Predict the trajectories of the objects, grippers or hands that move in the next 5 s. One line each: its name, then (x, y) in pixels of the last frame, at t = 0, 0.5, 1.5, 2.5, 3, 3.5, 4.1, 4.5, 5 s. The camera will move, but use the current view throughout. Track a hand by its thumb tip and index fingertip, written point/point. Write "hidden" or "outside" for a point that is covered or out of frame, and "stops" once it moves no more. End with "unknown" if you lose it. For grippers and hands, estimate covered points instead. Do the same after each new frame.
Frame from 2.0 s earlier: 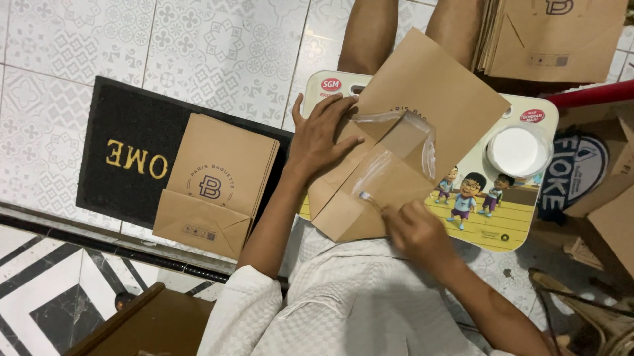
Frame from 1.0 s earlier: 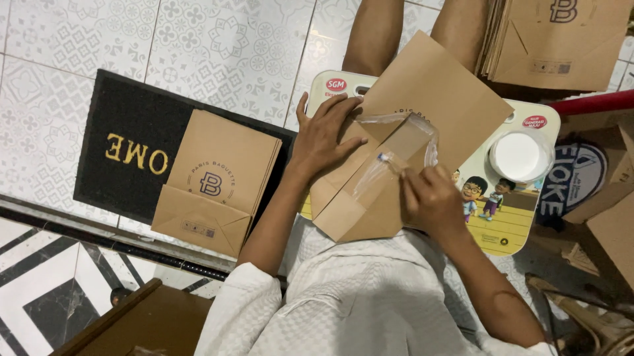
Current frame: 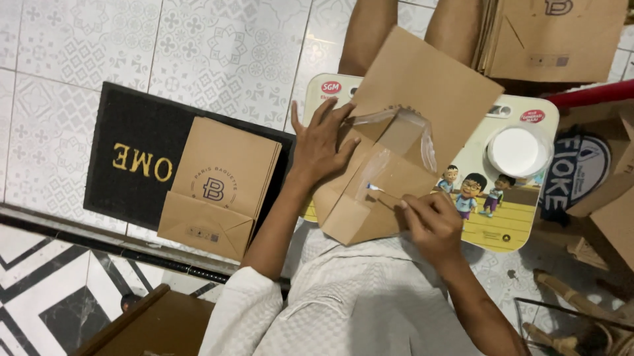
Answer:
brown paper bag with unfolded bottom flaps: (401, 136) (374, 144) (371, 147) (364, 160) (366, 159) (360, 159) (364, 164) (361, 176) (367, 183)
small glue brush: (390, 197) (445, 191) (410, 191) (435, 199) (437, 198) (481, 200) (526, 169) (544, 169) (427, 169)
left hand: (360, 139)/(354, 105) (362, 190)/(326, 139) (374, 147)/(373, 79) (383, 173)/(436, 129) (386, 158)/(419, 115) (393, 173)/(437, 147) (416, 170)/(452, 134) (416, 135)/(411, 126) (417, 137)/(414, 134)
right hand: (404, 199)/(403, 199) (454, 197)/(456, 196) (416, 198)/(418, 197) (443, 204)/(446, 203) (447, 204)/(450, 202) (486, 199)/(489, 198) (531, 178)/(537, 172) (556, 185)/(557, 181) (434, 178)/(436, 174)

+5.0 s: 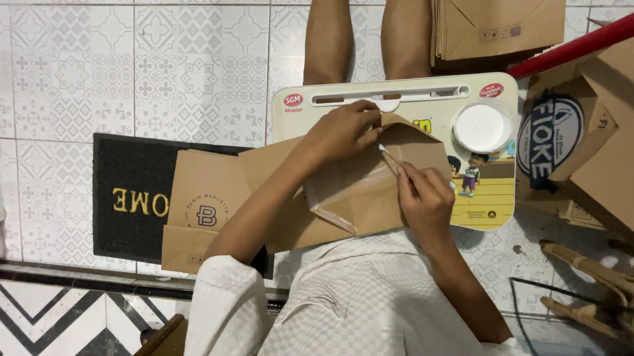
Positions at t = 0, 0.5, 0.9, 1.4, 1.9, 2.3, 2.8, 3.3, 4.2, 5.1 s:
small glue brush: (393, 161) (383, 150) (358, 159) (374, 152) (386, 141) (379, 141) (359, 168) (360, 161) (368, 152) (488, 145)
left hand: (379, 132)/(377, 129) (362, 120)/(362, 117) (356, 120)/(355, 120) (356, 123)/(356, 123) (356, 124)/(355, 124) (355, 124)/(356, 125) (353, 124)/(354, 125) (353, 123)/(354, 124) (353, 120)/(354, 125) (362, 124)/(355, 124)
right hand: (401, 168)/(402, 164) (390, 156)/(391, 151) (363, 164)/(360, 159) (381, 157)/(379, 157) (394, 146)/(396, 148) (381, 149)/(383, 149) (360, 173)/(359, 168) (365, 164)/(365, 162) (372, 162)/(374, 163) (494, 155)/(497, 154)

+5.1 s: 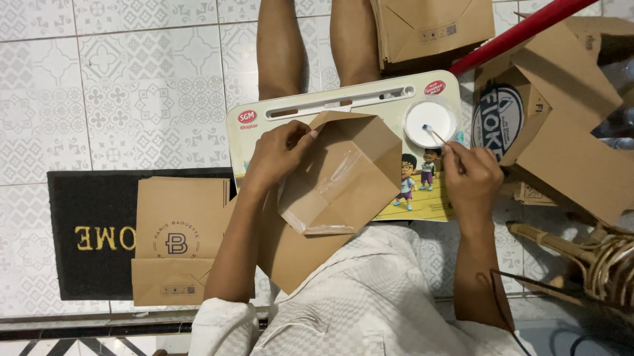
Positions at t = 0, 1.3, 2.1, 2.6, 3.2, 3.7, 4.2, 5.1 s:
brown paper bag with unfolded bottom flaps: (315, 198) (311, 199) (311, 199) (310, 199) (311, 199) (312, 199) (303, 189) (293, 150)
small glue brush: (441, 140) (328, 163) (326, 168) (338, 152) (341, 145) (377, 170) (383, 113) (372, 182)
left hand: (315, 135)/(311, 135) (312, 136)/(311, 136) (311, 137)/(312, 136) (311, 137)/(312, 138) (315, 140)/(313, 137) (324, 161)/(321, 135) (323, 142)/(331, 129) (338, 206)/(341, 201)
right hand: (448, 149)/(450, 147) (334, 169)/(329, 163) (331, 170)/(327, 166) (344, 161)/(343, 158) (346, 151)/(348, 152) (389, 172)/(390, 172) (396, 116)/(393, 115) (387, 177)/(379, 185)

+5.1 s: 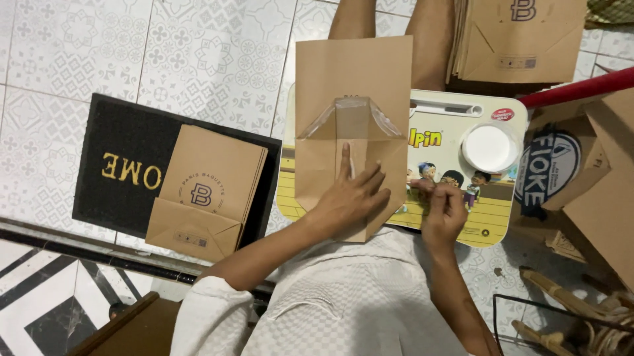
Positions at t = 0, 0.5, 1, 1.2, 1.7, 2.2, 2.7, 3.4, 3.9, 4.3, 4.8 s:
brown paper bag with unfolded bottom flaps: (352, 133) (355, 135) (358, 139) (361, 141) (387, 134) (386, 132) (385, 132) (387, 135) (387, 133) (388, 129) (392, 125)
small glue brush: (422, 186) (381, 155) (396, 181) (395, 191) (501, 170) (495, 163) (499, 163) (498, 165) (500, 161) (359, 160) (360, 149)
left hand: (380, 200)/(385, 196) (397, 233)/(398, 211) (353, 201)/(341, 174) (347, 195)/(329, 164) (350, 171)/(342, 148) (343, 172)/(342, 158) (334, 179)/(342, 157) (337, 168)/(338, 164) (318, 154)/(320, 158) (323, 145)/(324, 147) (330, 143)/(329, 144)
right hand: (440, 184)/(428, 191) (386, 159)/(385, 163) (400, 191)/(396, 195) (397, 198)/(394, 204) (509, 185)/(509, 185) (507, 173)/(508, 167) (509, 175)/(512, 169) (508, 174)/(510, 169) (513, 175)/(513, 173) (366, 165)/(368, 163) (366, 149)/(366, 148)

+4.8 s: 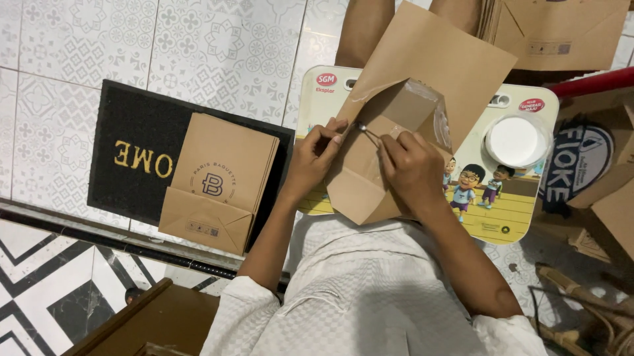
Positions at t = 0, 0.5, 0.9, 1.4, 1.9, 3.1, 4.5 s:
small glue brush: (375, 141) (525, 156) (533, 152) (524, 158) (379, 136) (360, 150) (352, 160)
left hand: (345, 135)/(344, 136) (355, 147)/(351, 144) (355, 159)/(350, 144) (336, 145)/(334, 135) stops
right hand: (382, 142)/(382, 140) (528, 172)/(533, 169) (536, 167)/(541, 164) (535, 170)/(540, 168) (385, 138)/(386, 136) (365, 154)/(367, 154) (356, 162)/(355, 159)

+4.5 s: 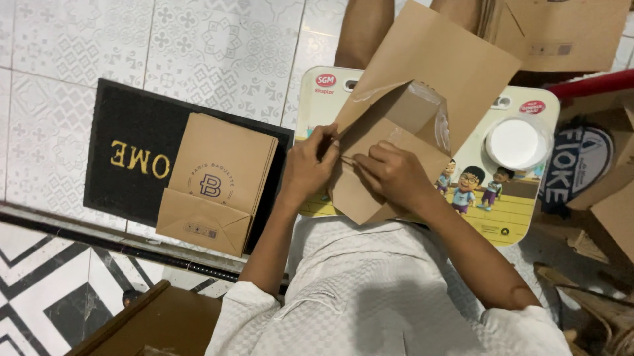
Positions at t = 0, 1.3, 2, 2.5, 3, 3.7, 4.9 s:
brown paper bag with unfolded bottom flaps: (416, 117) (410, 116) (409, 118) (416, 118) (409, 124) stops
small glue brush: (353, 162) (357, 162) (443, 167) (535, 162) (532, 156) (523, 161) (523, 161)
left hand: (338, 143)/(336, 135) (341, 149)/(337, 140) (351, 147)/(355, 136) (369, 156)/(377, 133) (376, 168)/(380, 148) (375, 178)/(381, 154) (380, 170)/(383, 151)
right hand: (356, 164)/(356, 161) (360, 167)/(357, 162) (455, 179)/(458, 177) (541, 177)/(548, 171) (538, 169)/(549, 161) (423, 190)/(429, 172) (415, 160)/(416, 142)

